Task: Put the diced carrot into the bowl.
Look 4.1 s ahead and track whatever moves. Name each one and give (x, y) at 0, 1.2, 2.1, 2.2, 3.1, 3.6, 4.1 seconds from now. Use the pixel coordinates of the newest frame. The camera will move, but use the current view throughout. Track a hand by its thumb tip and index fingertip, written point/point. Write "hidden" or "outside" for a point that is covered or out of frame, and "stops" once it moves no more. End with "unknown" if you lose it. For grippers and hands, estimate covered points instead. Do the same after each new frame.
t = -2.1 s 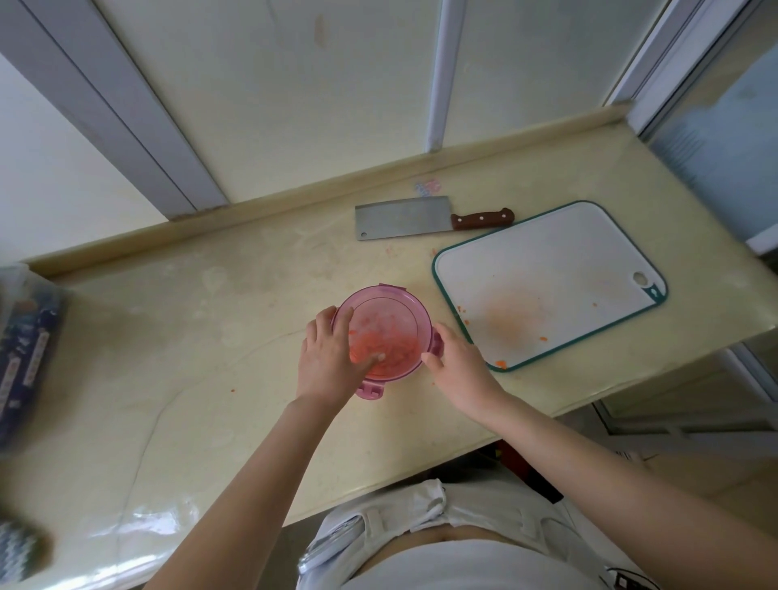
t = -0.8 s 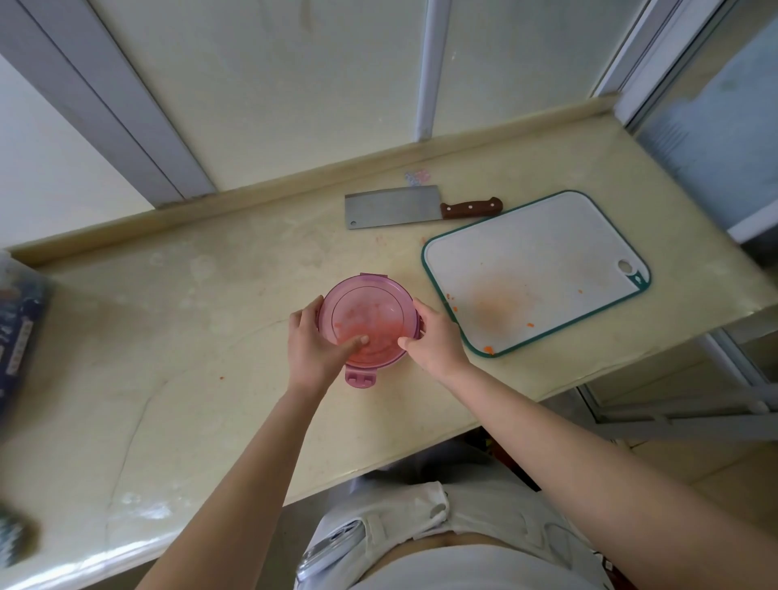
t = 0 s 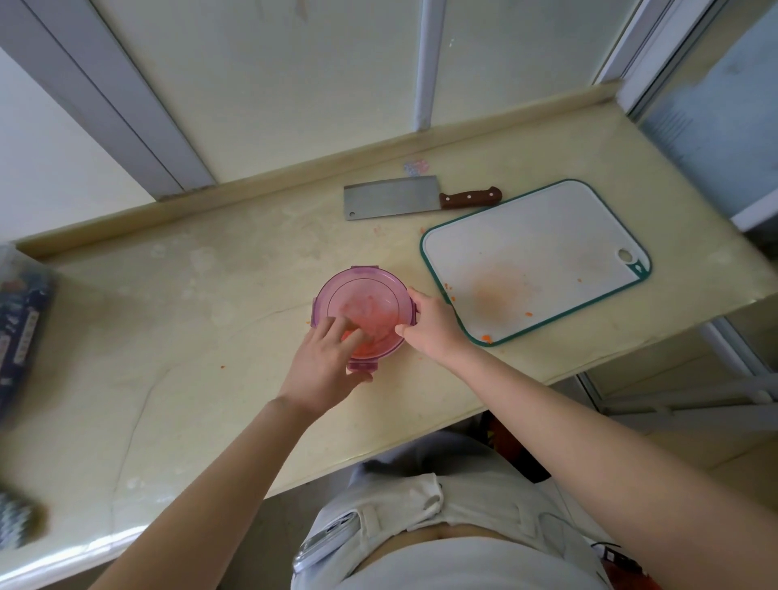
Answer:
round pink lidded container of diced carrot: (363, 314) (308, 258) (300, 245) stops
small bunch of carrot scraps: (486, 337) hidden (409, 303) (415, 306) (462, 331) (462, 331) (419, 303)
left hand: (369, 389)/(366, 342) (260, 363)/(237, 344) (414, 334)/(421, 313) (416, 324)/(420, 302) (425, 297)/(427, 279) (442, 297)/(441, 276) (458, 294)/(467, 296)
right hand: (399, 328)/(398, 295) (345, 259)/(350, 279) (460, 291)/(476, 268) (442, 300)/(451, 275) (467, 317)/(472, 287) (488, 334)/(477, 310) (522, 314)/(533, 287)

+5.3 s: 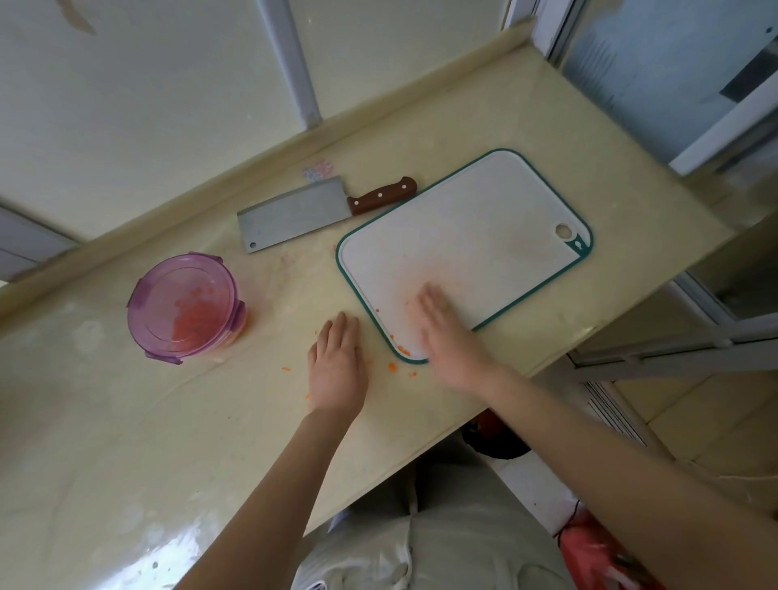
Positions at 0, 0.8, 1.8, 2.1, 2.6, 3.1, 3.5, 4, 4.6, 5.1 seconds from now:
small bunch of carrot scraps: (396, 360) (394, 368) (384, 366) (383, 372) (394, 373) (407, 375) (367, 377) (369, 379) (376, 380) (382, 381)
left hand: (353, 343)/(350, 313) (377, 359)/(381, 329) (349, 360)/(351, 328) (360, 381)/(372, 359) (380, 385)/(405, 367) (391, 358)/(401, 327) (335, 367)/(342, 338) (354, 371)/(366, 349) (386, 384)/(399, 382) (366, 365)/(371, 333)
right hand: (423, 331)/(420, 294) (413, 400)/(395, 365) (418, 393)/(415, 347) (410, 365)/(398, 320) (419, 389)/(408, 349) (422, 382)/(446, 344) (388, 396)/(391, 353) (395, 364)/(385, 325) (420, 406)/(409, 375) (414, 392)/(407, 365)

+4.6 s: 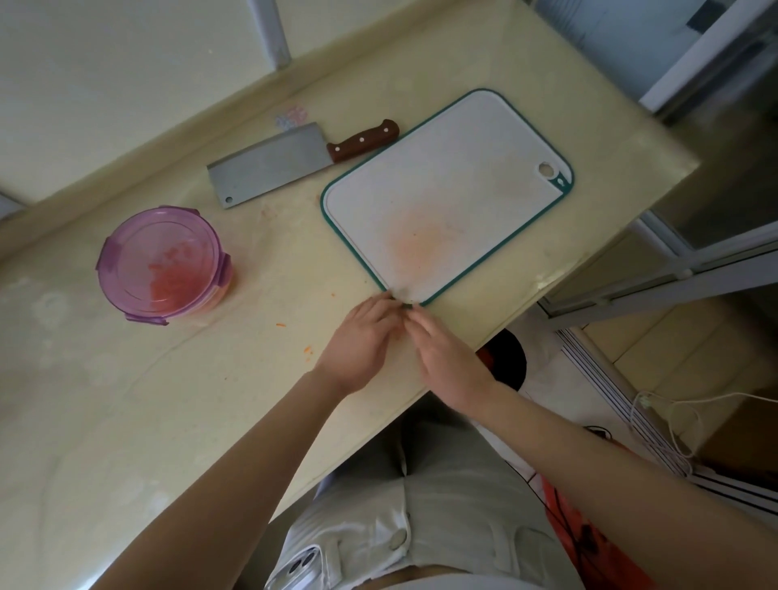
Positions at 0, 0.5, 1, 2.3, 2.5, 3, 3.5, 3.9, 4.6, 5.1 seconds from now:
small bunch of carrot scraps: (376, 326) (382, 326) (386, 326) (357, 350) (353, 353) (348, 362) (341, 372) (355, 372) stops
left hand: (386, 329)/(398, 327) (364, 313)/(366, 281) (365, 309)/(374, 284) (343, 371)/(350, 339) (288, 343)/(281, 313) (325, 384)/(333, 354) (306, 383)/(303, 352) (300, 383)/(301, 353) (356, 307)/(356, 274) (362, 316)/(369, 278)
right hand: (421, 349)/(408, 320) (416, 332)/(405, 309) (421, 312)/(416, 299) (357, 346)/(349, 311) (362, 358)/(345, 325) (354, 351)/(337, 319) (352, 380)/(336, 342) (342, 344)/(341, 303) (371, 304)/(374, 267) (378, 343)/(382, 303)

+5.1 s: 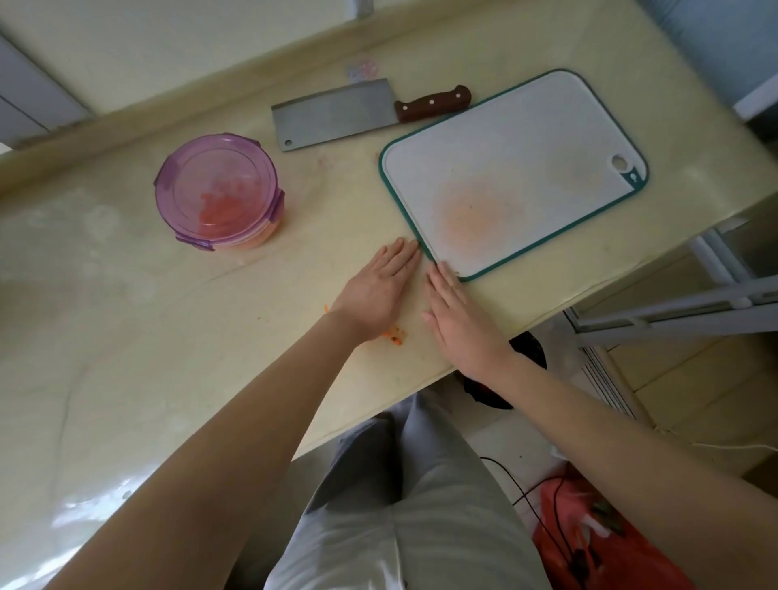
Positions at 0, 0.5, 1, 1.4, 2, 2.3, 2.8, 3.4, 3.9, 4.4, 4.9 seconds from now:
small bunch of carrot scraps: (393, 335) (393, 335) (393, 335) (393, 335) (393, 335) (393, 335) (396, 336) (382, 335) (370, 333) hidden hidden
left hand: (404, 280)/(417, 242) (396, 246)/(398, 216) (417, 245)/(420, 211) (418, 304)/(421, 281) (430, 257)/(452, 243) (427, 263)/(446, 240) (395, 326)/(401, 291) (337, 340)/(340, 303) (350, 349)/(354, 313) (349, 373)/(357, 337) (377, 415)/(405, 413)
right hand: (418, 308)/(426, 270) (448, 270)/(456, 235) (495, 262)/(493, 254) (475, 302)/(463, 253) (473, 262)/(472, 264) (468, 263)/(470, 272) (423, 314)/(415, 282) (387, 284)/(387, 248) (376, 324)/(363, 293) (370, 358)/(355, 324) (368, 346)/(344, 324)

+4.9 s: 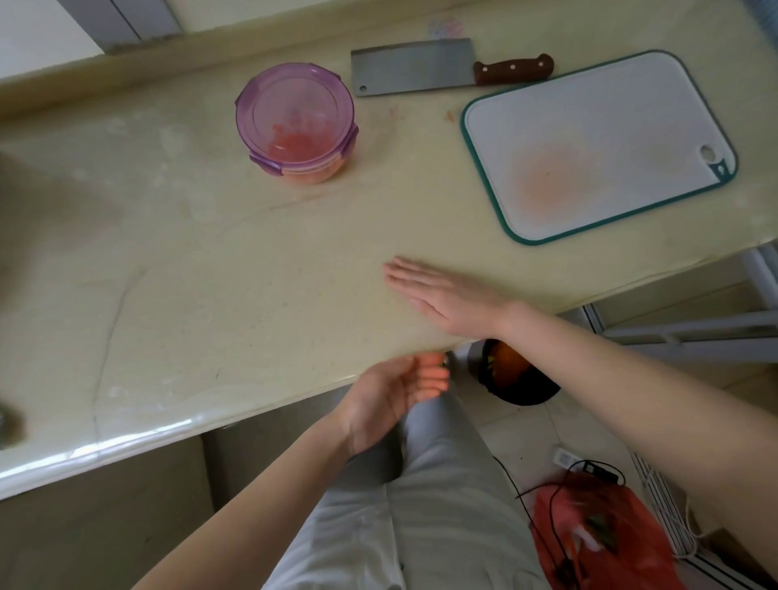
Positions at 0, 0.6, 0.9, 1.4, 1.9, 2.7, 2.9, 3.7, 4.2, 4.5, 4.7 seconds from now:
small bunch of carrot scraps: hidden (423, 299) (429, 306) (438, 335) (446, 365) (446, 364) (446, 364) (438, 366) (433, 368) stops
left hand: (414, 363)/(443, 365) (435, 360)/(458, 355) (436, 360)/(460, 357) (434, 362)/(457, 356) (433, 358)/(466, 358) (434, 361)/(459, 357) (434, 360)/(464, 360) (425, 371)/(447, 366) stops
right hand: (414, 295)/(393, 273) (446, 319)/(431, 288) (435, 269)/(422, 242) (444, 364)/(420, 338) (444, 309)/(431, 276) (441, 382)/(420, 346) (429, 309)/(424, 271) (424, 378)/(401, 347) (426, 379)/(422, 327) (412, 294)/(403, 256) (412, 312)/(400, 278)

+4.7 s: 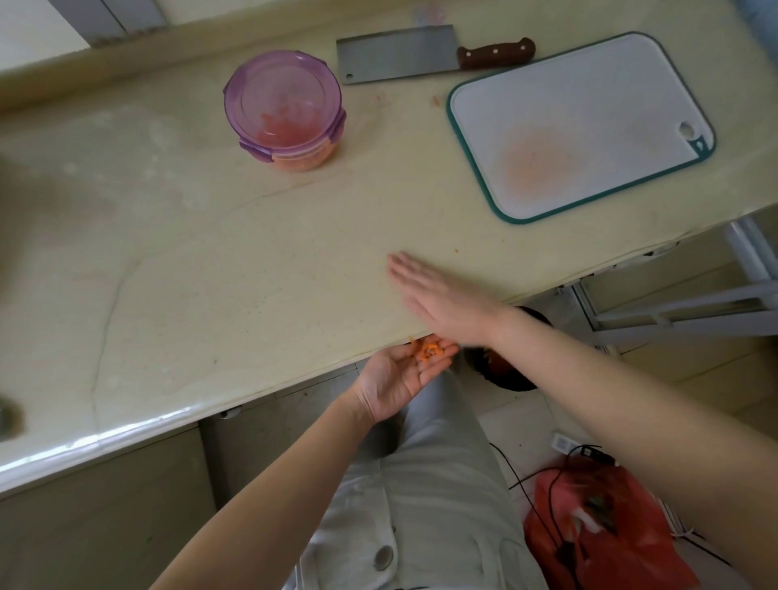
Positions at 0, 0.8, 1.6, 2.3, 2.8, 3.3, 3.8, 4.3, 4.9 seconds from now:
small bunch of carrot scraps: (429, 350) (427, 351) (427, 352) (424, 351) (403, 365) (406, 359) (407, 359) (407, 358) (420, 355)
left hand: (421, 348)/(446, 342) (423, 345)/(451, 340) (421, 347)/(446, 341) (419, 347)/(443, 341) (403, 353)/(423, 345) (398, 356)/(425, 347) (398, 356)/(422, 348) (397, 355)/(422, 347) (414, 349)/(443, 343)
right hand: (406, 292)/(392, 259) (450, 295)/(445, 256) (422, 333)/(407, 298) (427, 337)/(413, 303) (400, 350)/(388, 311) (421, 315)/(417, 274) (403, 383)/(388, 354) (413, 374)/(400, 338) (483, 254)/(500, 219)

